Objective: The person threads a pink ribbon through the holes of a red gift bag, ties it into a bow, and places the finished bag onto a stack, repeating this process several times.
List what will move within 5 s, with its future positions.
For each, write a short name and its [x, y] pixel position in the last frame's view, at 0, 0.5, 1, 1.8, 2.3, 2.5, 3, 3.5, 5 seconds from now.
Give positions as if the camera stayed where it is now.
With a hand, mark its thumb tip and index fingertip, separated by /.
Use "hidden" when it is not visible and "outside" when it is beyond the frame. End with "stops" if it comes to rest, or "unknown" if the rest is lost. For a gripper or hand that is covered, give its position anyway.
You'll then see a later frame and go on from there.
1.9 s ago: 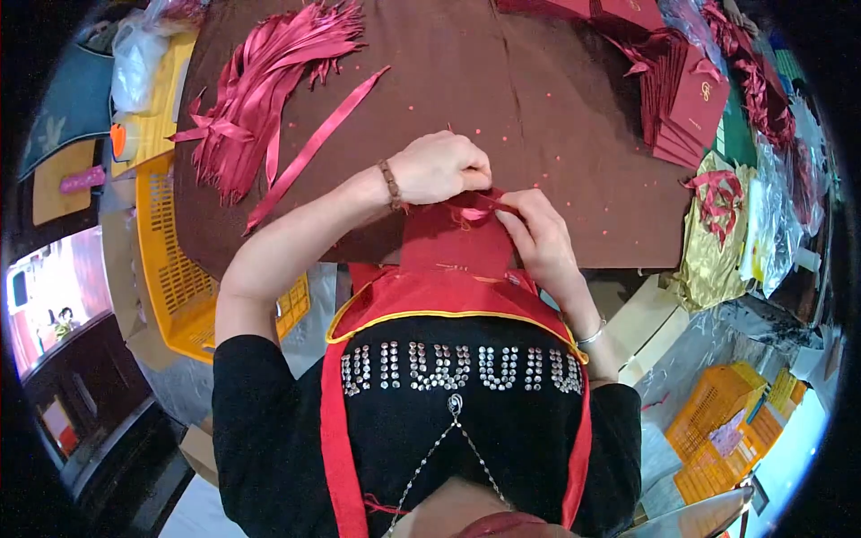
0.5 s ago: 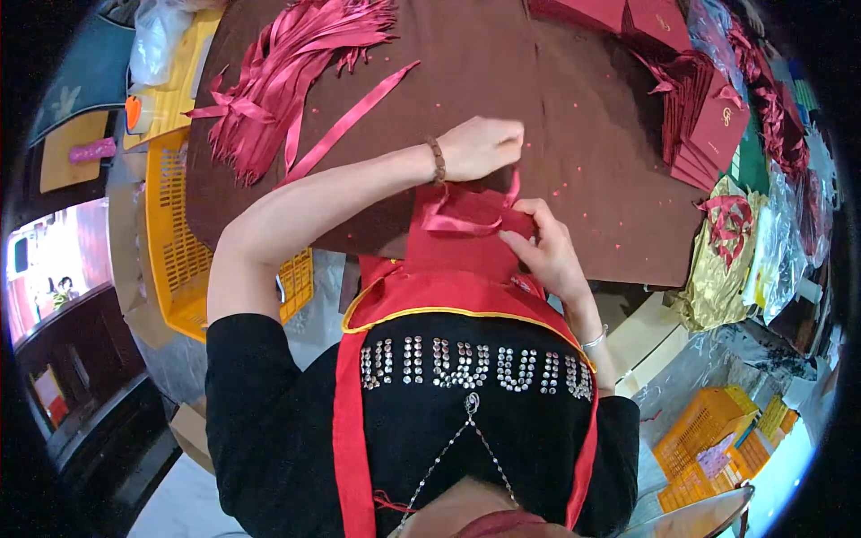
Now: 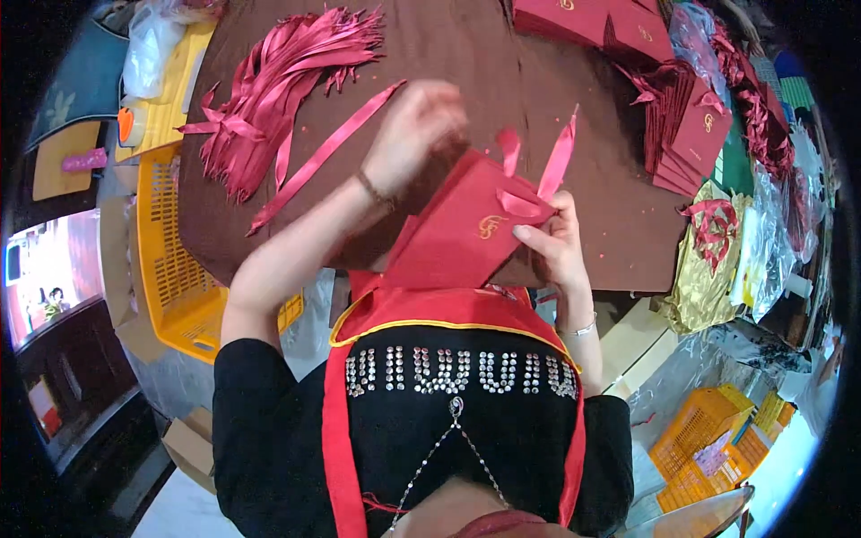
red gift bag with gold logo: [468, 226] [484, 214] [460, 222] [453, 233] [456, 233] [456, 234] [463, 238] [467, 251] [441, 252]
pink satin ribbon: [549, 182] [511, 132] [489, 136] [482, 152] [482, 155] [482, 155] [482, 158] [480, 159] [488, 165]
pink satin ribbon: [323, 151] [323, 151] [302, 172] [330, 202] [336, 204] [337, 205] [343, 206] [352, 193] [378, 229]
left hand: [460, 114]/[467, 95] [445, 183]/[435, 165] [396, 94]/[385, 85] [434, 191]/[430, 185] [439, 195]/[431, 191] [443, 194]/[433, 193] [447, 194]/[440, 194] [451, 216]/[448, 211] [450, 197]/[453, 201]
right hand: [511, 232]/[526, 204] [555, 194]/[558, 195] [503, 193]/[509, 183] [468, 196]/[471, 180] [472, 191]/[470, 179] [471, 194]/[469, 179] [473, 197]/[469, 183] [469, 200]/[463, 190] [447, 228]/[459, 208]

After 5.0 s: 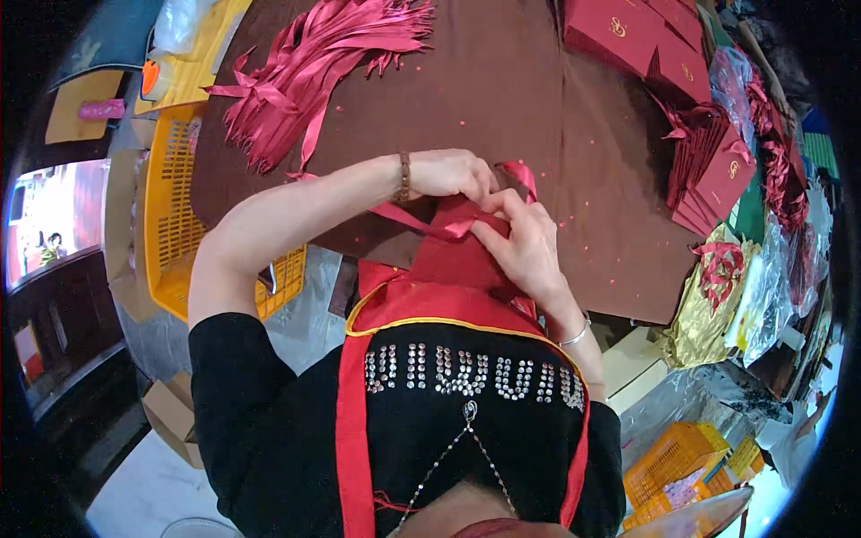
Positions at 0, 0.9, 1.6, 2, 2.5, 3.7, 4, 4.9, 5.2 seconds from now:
red gift bag with gold logo: [460, 253] [480, 241] [480, 240] [476, 244] [477, 244] [486, 244] stops
pink satin ribbon: [519, 175] [533, 191] [522, 198] [516, 199] [518, 200] [509, 196] [512, 195] stops
pink satin ribbon: [410, 222] [437, 212] [439, 197] [426, 140] [420, 145] [453, 198] [457, 198] [441, 207] [442, 192]
left hand: [477, 200]/[478, 204] [409, 186]/[409, 171] [384, 201]/[384, 198] [373, 169]/[417, 108] [358, 107]/[365, 89] [491, 233]/[493, 225] [495, 236]/[496, 229] [497, 250]/[498, 239] [499, 234]/[496, 227]
right hand: [470, 230]/[485, 213] [525, 238]/[532, 211] [517, 239]/[527, 215] [520, 240]/[533, 221] [524, 240]/[522, 225] [524, 221]/[513, 222] stops

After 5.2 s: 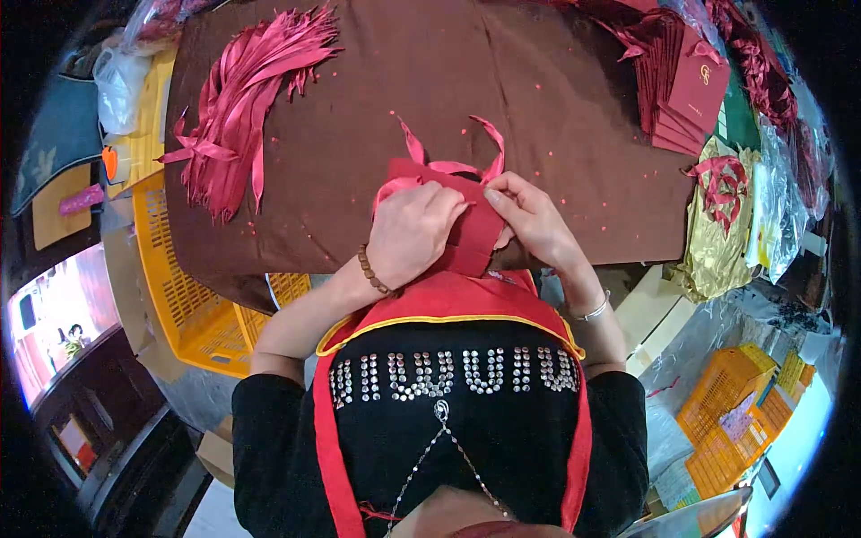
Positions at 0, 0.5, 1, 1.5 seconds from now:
pink satin ribbon: [390, 188] [394, 192] [393, 198] [380, 206]

